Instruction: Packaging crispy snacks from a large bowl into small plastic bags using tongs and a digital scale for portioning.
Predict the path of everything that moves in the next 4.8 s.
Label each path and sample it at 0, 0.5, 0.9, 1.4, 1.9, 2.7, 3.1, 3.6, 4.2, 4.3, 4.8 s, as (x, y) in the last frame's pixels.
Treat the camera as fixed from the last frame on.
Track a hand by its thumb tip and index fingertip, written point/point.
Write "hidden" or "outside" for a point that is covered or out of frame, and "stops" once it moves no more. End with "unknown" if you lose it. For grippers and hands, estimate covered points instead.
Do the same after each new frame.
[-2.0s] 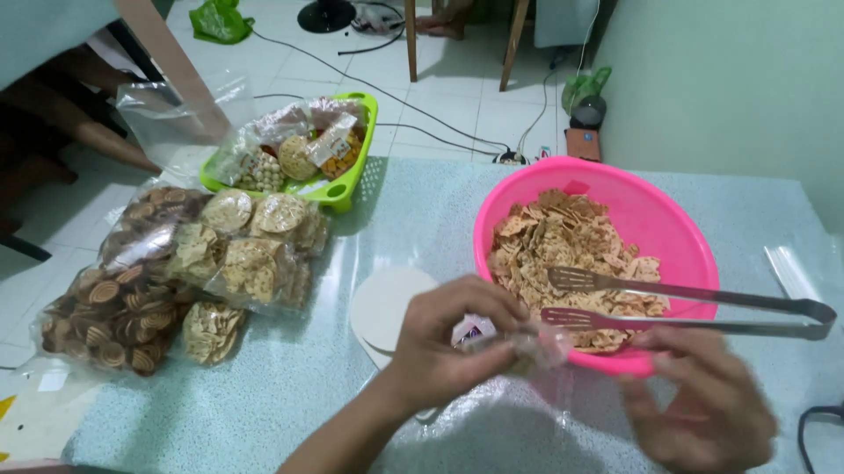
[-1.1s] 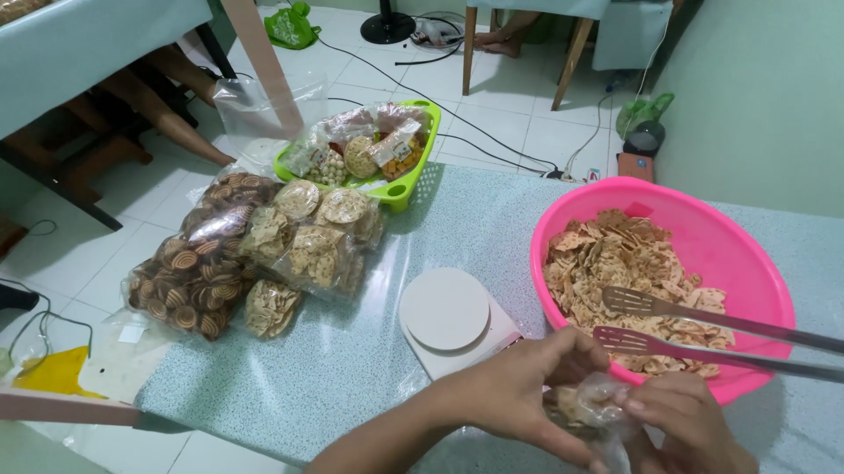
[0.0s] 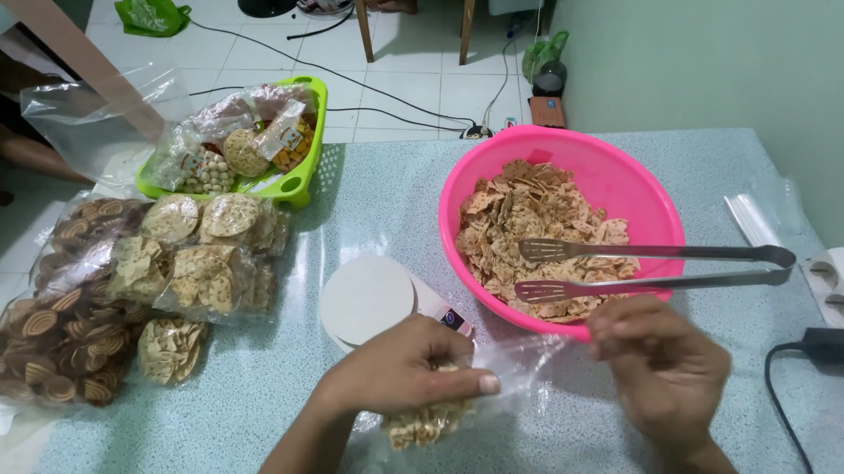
small clear bag of crispy chips: (435, 415) (447, 413) (437, 392) (461, 325) (529, 340) (532, 339) (528, 339) (529, 363) (506, 331) (505, 324) (514, 344)
left hand: (492, 388)/(453, 397) (501, 371)/(473, 398) (486, 352)/(452, 376) (483, 326)/(467, 315) (491, 345)/(491, 335) (503, 363)/(497, 339) (485, 343)/(490, 344) (492, 362)/(500, 358) (507, 363)/(515, 341) (509, 373)/(516, 351) (534, 413)/(488, 366)
right hand: (589, 348)/(603, 336) (520, 397)/(524, 380) (529, 413)/(538, 351) (613, 359)/(625, 308) (571, 338)/(554, 327) (601, 338)/(574, 328) (586, 337)/(576, 326) (572, 349)/(560, 339) (563, 388)/(571, 357) (569, 370)/(573, 357) (558, 352)/(568, 351)

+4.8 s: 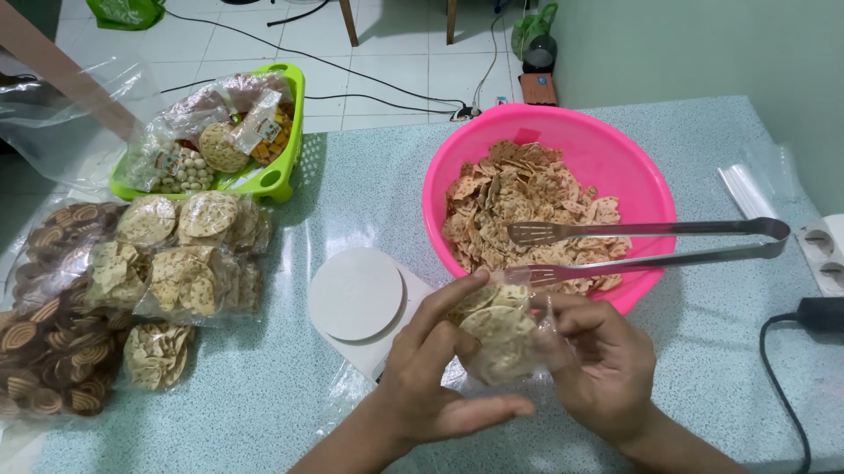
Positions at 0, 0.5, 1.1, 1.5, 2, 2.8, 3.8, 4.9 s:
small clear bag of crispy chips: (498, 330) (503, 332) (502, 338) (378, 277) (355, 282) (352, 281) (242, 416) (212, 346)
left hand: (518, 401)/(471, 355) (489, 348)/(467, 332) (502, 378)/(480, 305) (391, 302)/(385, 275) (347, 279)/(334, 280) (336, 268)/(325, 243) (240, 418)/(234, 376) (247, 362)/(225, 338)
right hand: (545, 335)/(555, 333) (537, 364)/(556, 319) (545, 340)/(564, 333) (574, 331)/(592, 311) (572, 329)/(593, 308) (562, 332)/(579, 311) (558, 335)/(575, 314) (546, 339)/(559, 319)

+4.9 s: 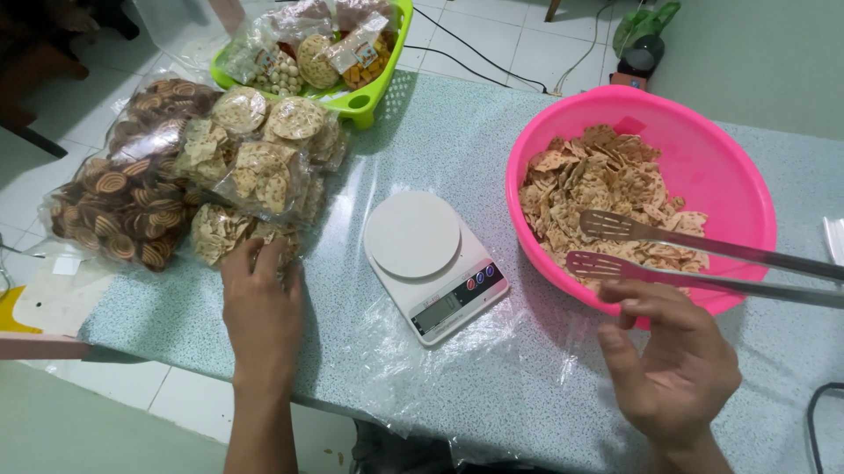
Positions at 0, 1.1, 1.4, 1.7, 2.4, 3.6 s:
empty clear plastic bag: hidden hidden (471, 362) (490, 356) (496, 269) (574, 245)
left hand: (298, 269)/(284, 242) (440, 186)/(432, 192) (476, 214)/(467, 220) (494, 233)/(487, 234) (482, 224)/(475, 222) (558, 321)/(527, 330)
right hand: (602, 328)/(624, 312) (509, 337)/(503, 321) (503, 344)/(496, 324) (514, 352)/(509, 350) (535, 340)/(589, 265) (551, 342)/(569, 326)

